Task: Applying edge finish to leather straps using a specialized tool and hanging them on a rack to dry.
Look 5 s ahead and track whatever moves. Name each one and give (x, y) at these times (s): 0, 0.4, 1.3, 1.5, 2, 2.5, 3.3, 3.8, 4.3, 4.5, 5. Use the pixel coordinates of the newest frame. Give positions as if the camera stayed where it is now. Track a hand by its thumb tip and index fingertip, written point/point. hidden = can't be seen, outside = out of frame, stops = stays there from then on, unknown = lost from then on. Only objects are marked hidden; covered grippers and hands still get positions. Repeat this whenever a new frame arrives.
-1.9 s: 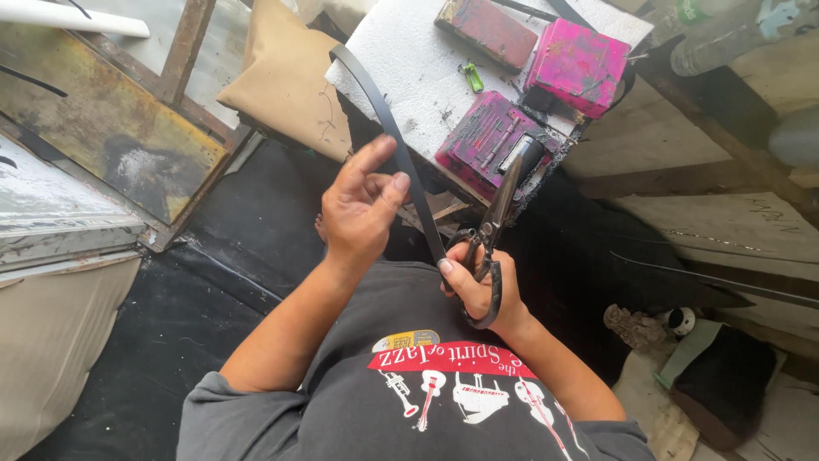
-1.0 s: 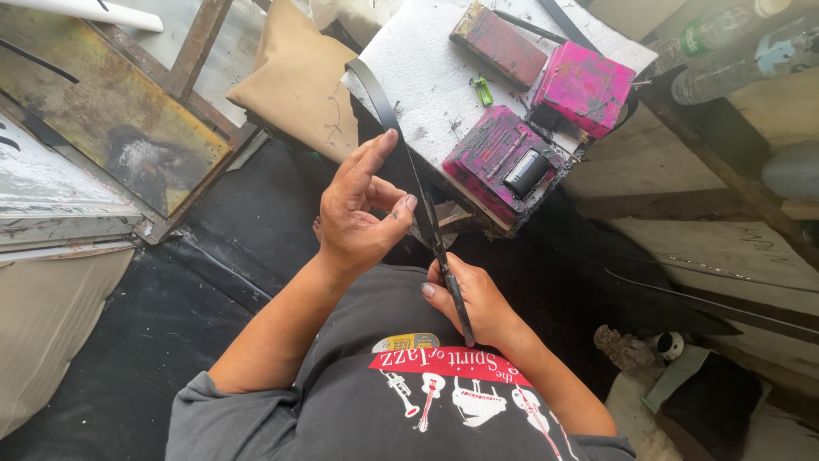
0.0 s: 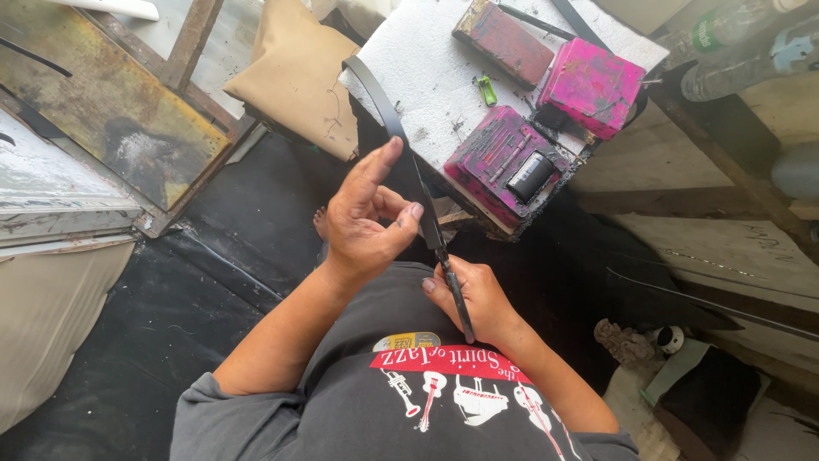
black leather strap: (395, 128) (401, 141) (405, 148) (403, 150) (401, 160) (322, 163) (307, 110) (459, 183) (495, 209) (494, 210) (476, 178)
large black scissors: (447, 266) (448, 270) (448, 272) (448, 273) (444, 269) (550, 269) (543, 51) stops
left hand: (414, 208)/(391, 145) (418, 220)/(398, 158) (416, 217)/(398, 164) (414, 219)/(397, 167) (412, 228)/(396, 174) (316, 186)/(295, 140) (318, 166)/(325, 159) (408, 195)/(426, 188) (440, 200)/(462, 190) (440, 187)/(461, 188) (416, 177)/(420, 155)
right hand: (425, 278)/(441, 293) (424, 275)/(440, 295) (419, 276)/(436, 292) (420, 275)/(440, 296) (415, 271)/(431, 293) (524, 305)/(551, 263) (567, 85)/(581, 51) (525, 167)/(515, 113) (546, 218)/(542, 201) (539, 238)/(535, 225) (586, 189)/(571, 183)

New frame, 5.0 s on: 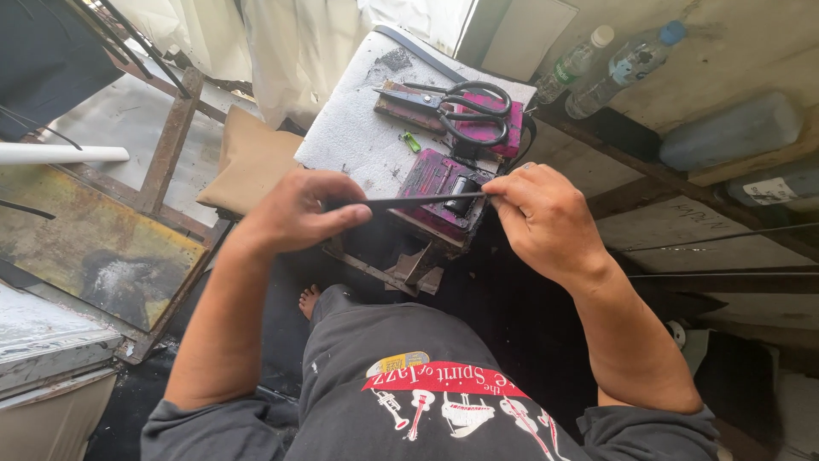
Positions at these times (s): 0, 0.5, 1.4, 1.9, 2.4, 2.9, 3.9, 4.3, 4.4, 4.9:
black leather strap: (416, 201) (419, 151) (454, 168) (402, 135) (386, 145) (429, 177) (475, 200) (499, 214) (507, 218) (530, 235)
left hand: (368, 210)/(369, 195) (362, 155)/(356, 155) (409, 158)/(401, 159) (350, 118)/(340, 119) (338, 121)/(330, 117) (413, 178)/(420, 164) (439, 186)/(448, 186) (441, 185)/(450, 185) (442, 186)/(452, 185) (448, 188)/(447, 190)
right hand: (500, 189)/(487, 188) (484, 199)/(481, 195) (469, 191)/(476, 194) (464, 184)/(459, 175) (460, 183)/(451, 182) (462, 187)/(453, 187) (519, 213)/(510, 215) (565, 242)/(557, 245) (583, 255)/(576, 256) (645, 300)/(636, 301)

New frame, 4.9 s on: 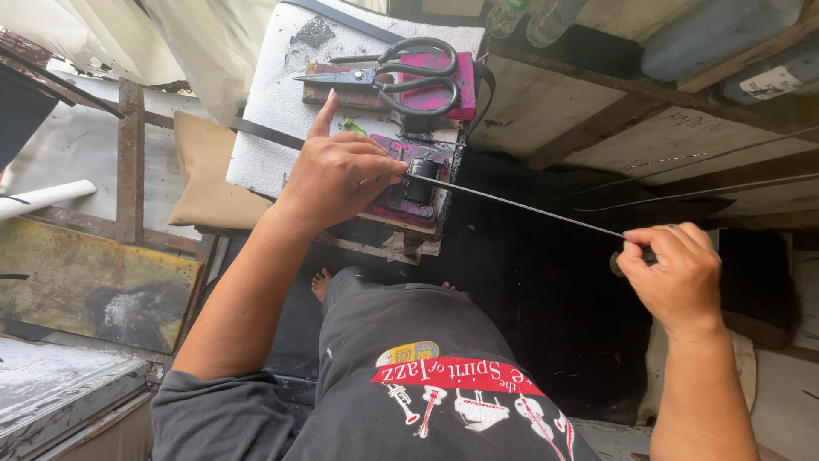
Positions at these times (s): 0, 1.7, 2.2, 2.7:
black leather strap: (505, 201) (569, 223) (600, 239) (630, 256)

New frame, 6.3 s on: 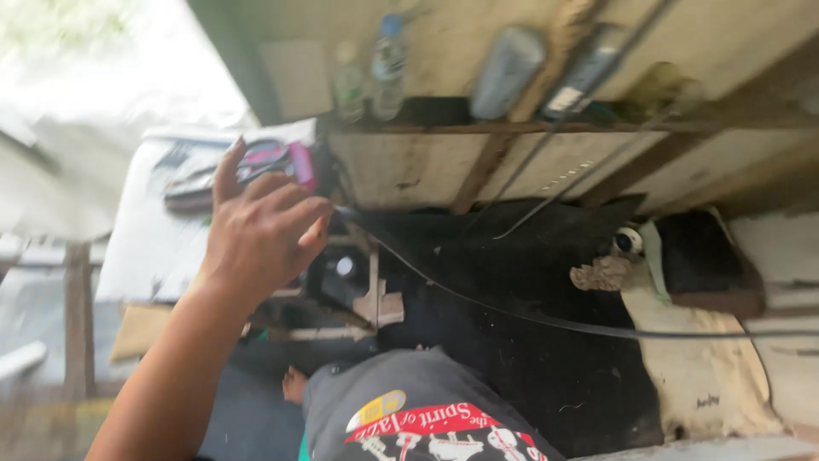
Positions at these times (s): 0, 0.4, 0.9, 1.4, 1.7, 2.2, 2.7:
black leather strap: (550, 320) (541, 326) (578, 369) outside (812, 359) outside outside
left hand: (326, 216)/(324, 215) (476, 198)/(464, 214) (771, 247)/(732, 260) outside outside outside outside

